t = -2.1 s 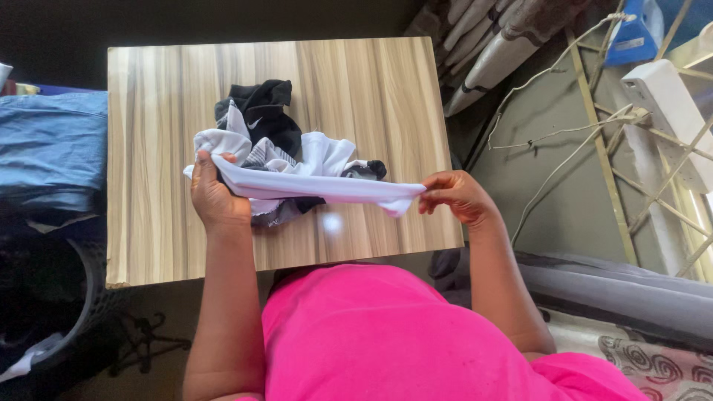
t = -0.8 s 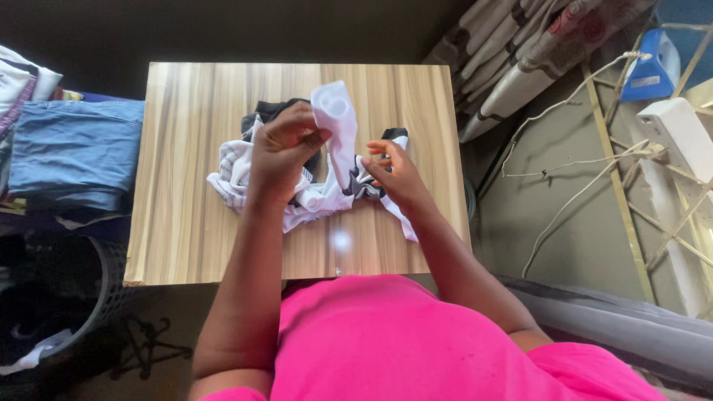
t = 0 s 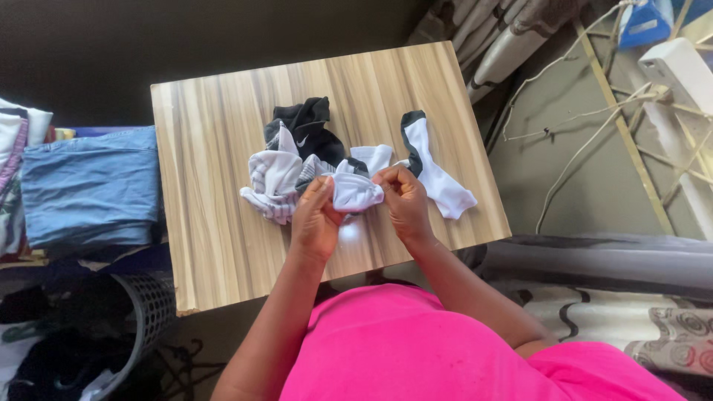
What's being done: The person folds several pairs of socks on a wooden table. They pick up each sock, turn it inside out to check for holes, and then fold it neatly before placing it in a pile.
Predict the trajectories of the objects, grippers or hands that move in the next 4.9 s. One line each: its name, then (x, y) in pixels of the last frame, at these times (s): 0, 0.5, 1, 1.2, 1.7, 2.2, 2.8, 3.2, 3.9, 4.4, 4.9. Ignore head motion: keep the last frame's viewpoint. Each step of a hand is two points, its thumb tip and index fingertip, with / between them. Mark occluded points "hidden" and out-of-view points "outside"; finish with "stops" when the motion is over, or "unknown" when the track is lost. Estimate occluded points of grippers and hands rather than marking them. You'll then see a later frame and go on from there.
white sock with black sole: (432, 169) (432, 169) (432, 169) (432, 169) (432, 169) (432, 169) (432, 169) (432, 169) (412, 191) (364, 220) (391, 204)
white sock with black sole: (355, 188) (354, 198) (371, 206) (358, 199) (382, 183) (421, 208) (381, 187) (321, 190) (315, 186) (289, 184) (285, 181)
left hand: (331, 184)/(333, 185) (342, 201)/(346, 188) (358, 210)/(360, 200) (347, 193)/(347, 190) (369, 177)/(368, 172) (421, 169)/(422, 178) (333, 166)/(331, 165) (281, 158)/(257, 163) (361, 218)/(354, 214) (335, 202)/(335, 206) (339, 192)/(339, 196)
right hand: (376, 178)/(381, 184) (375, 201)/(374, 188) (387, 194)/(384, 182) (374, 206)/(374, 193) (396, 186)/(392, 171) (453, 202)/(411, 208) (404, 240)/(376, 192) (427, 159)/(420, 158) (412, 166)/(409, 162) (363, 203)/(357, 194) (324, 201)/(333, 198)

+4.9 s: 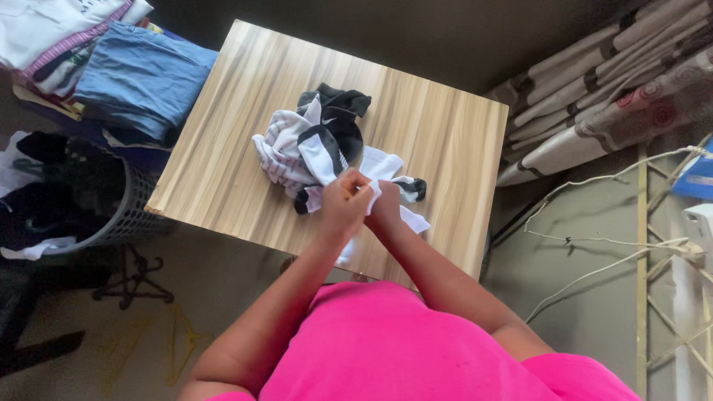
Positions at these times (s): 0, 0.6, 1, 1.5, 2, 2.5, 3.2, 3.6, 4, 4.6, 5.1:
white sock with black sole: (410, 218) (378, 228) (377, 242) (369, 218) (386, 212) (421, 196) (428, 194) (431, 194) (435, 193) hidden hidden
white sock with black sole: (330, 158) (347, 162) (354, 162) (384, 167) (397, 163) (385, 182) (390, 171) (407, 174) (397, 180) (362, 149) (305, 137)
left hand: (370, 189)/(368, 193) (381, 193)/(387, 180) (393, 203)/(397, 189) (375, 183)/(371, 179) (375, 193)/(370, 190) (372, 168)/(369, 165) (366, 151)/(362, 132) (385, 176)/(385, 176) (379, 157)/(377, 149) (294, 112)/(288, 111) (234, 109)/(230, 106)
right hand: (351, 194)/(359, 195) (377, 198)/(377, 192) (381, 188)/(379, 186) (379, 165)/(377, 160) (389, 176)/(386, 168) (376, 196)/(372, 180) (382, 206)/(386, 180) (391, 203)/(395, 169) (387, 211)/(388, 178) (407, 201)/(406, 176) (401, 151)/(394, 152)

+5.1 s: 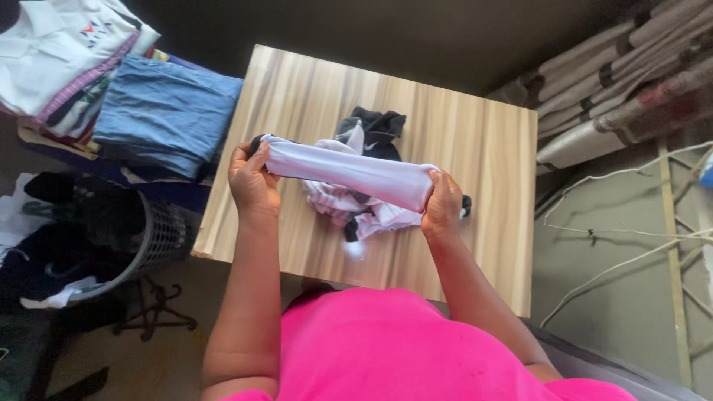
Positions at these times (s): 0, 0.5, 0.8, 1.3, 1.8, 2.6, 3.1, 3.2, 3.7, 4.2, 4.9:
white sock with black sole: (345, 172) (289, 164) (290, 162) (309, 163) stops
white sock with black and gray sole: (370, 222) (370, 222) (386, 226) (438, 220) (524, 200) (475, 191) (495, 213) (487, 212) (477, 233) (465, 219) (463, 218)
left hand: (263, 143)/(257, 140) (237, 121)/(236, 119) (306, 165)/(284, 134) (406, 201)/(412, 170) (438, 204)/(430, 173) (451, 232)/(445, 222) (455, 209)/(454, 212) (453, 214)/(455, 216) (459, 240)/(458, 218) (449, 214)/(448, 208) (448, 221)/(455, 215)
right hand: (434, 170)/(426, 171) (357, 211)/(350, 206) (400, 227)/(399, 223) (484, 214)/(489, 217) (558, 223)/(554, 220) (455, 237)/(454, 229) (462, 232)/(486, 224) (459, 227)/(471, 224) (508, 213)/(494, 209) (486, 222)/(482, 213) (470, 222)/(473, 217)

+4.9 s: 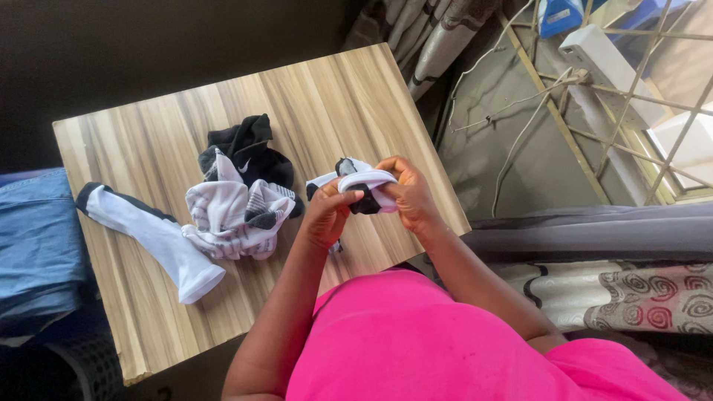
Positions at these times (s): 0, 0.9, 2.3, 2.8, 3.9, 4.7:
white sock with black and gray sole: (365, 187) (385, 195) (315, 163) stops
white sock with black and gray sole: (320, 187) (320, 187) (318, 242) (346, 211) (321, 239) (327, 231)
left hand: (356, 195)/(360, 185) (366, 172)/(376, 169) (304, 216)/(285, 201) (343, 206)/(333, 196) (295, 216)/(289, 213) (321, 223)/(315, 206)
right hand: (377, 183)/(377, 176) (439, 197)/(376, 187) (325, 220)/(317, 206) (355, 177)/(340, 188) (336, 207)/(323, 201) (335, 196)/(323, 188)

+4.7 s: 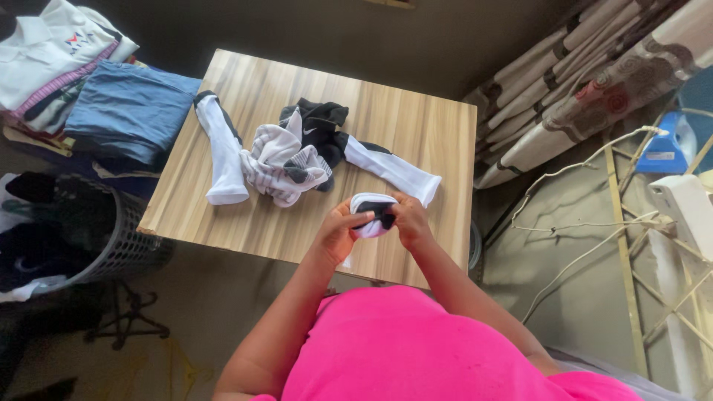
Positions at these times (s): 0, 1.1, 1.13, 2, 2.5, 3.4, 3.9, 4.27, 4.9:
white sock with black and gray sole: (387, 167) (387, 167) (387, 167) (366, 183) (367, 187) (371, 189) (375, 183) (382, 175) (410, 180)
white sock with black and gray sole: (372, 214) (410, 216) (416, 218) (428, 229) (430, 231) (396, 261) (384, 248) (388, 241) (406, 236)
left hand: (366, 218)/(369, 203) (369, 224)/(372, 214) (370, 226)/(373, 217) (389, 209)/(386, 209) (389, 216)/(386, 217) (407, 225)/(403, 225) (414, 232)/(409, 232) (365, 188)/(366, 185) (377, 195)/(374, 197)
right hand: (388, 209)/(382, 197) (477, 197)/(472, 196) (487, 198)/(480, 197) (400, 216)/(397, 206) (376, 209)/(371, 206) (363, 175)/(361, 181) (356, 165)/(333, 139) (364, 175)/(337, 140) (388, 178)/(374, 147)

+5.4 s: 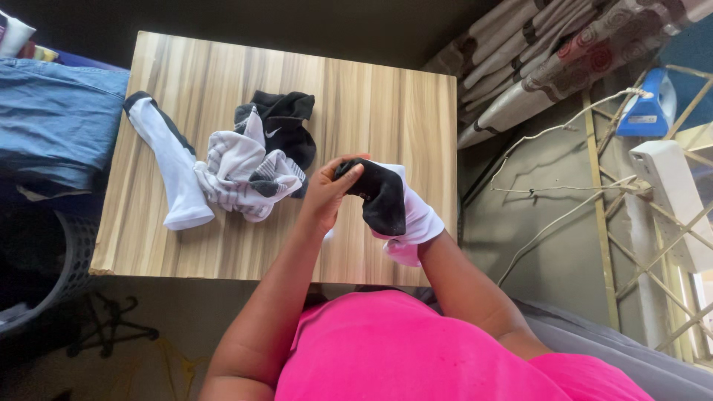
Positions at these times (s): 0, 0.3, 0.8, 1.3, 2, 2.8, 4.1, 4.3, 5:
white sock with black and gray sole: (390, 200) (387, 206) (322, 179) (345, 164) (320, 122) (190, 155) (201, 166) stops
white sock with gray stripes: (245, 173) (245, 173) (245, 173) (245, 173) (245, 173) (245, 173) (341, 154) (372, 153) (380, 176)
left hand: (358, 170)/(363, 158) (349, 175)/(347, 170) (256, 140)/(252, 137) (271, 150)/(259, 142) (280, 182)/(237, 154) (145, 136)/(106, 92) (321, 171)/(320, 149) (318, 160)/(324, 141) (388, 177)/(384, 175)
right hand: (359, 203)/(341, 178) (358, 213)/(335, 186) (400, 205)/(377, 175) (409, 174)/(414, 149) (332, 117)/(318, 97) (223, 239)/(198, 225) (379, 146)/(367, 143) (415, 140)/(408, 127) (410, 180)/(400, 185)

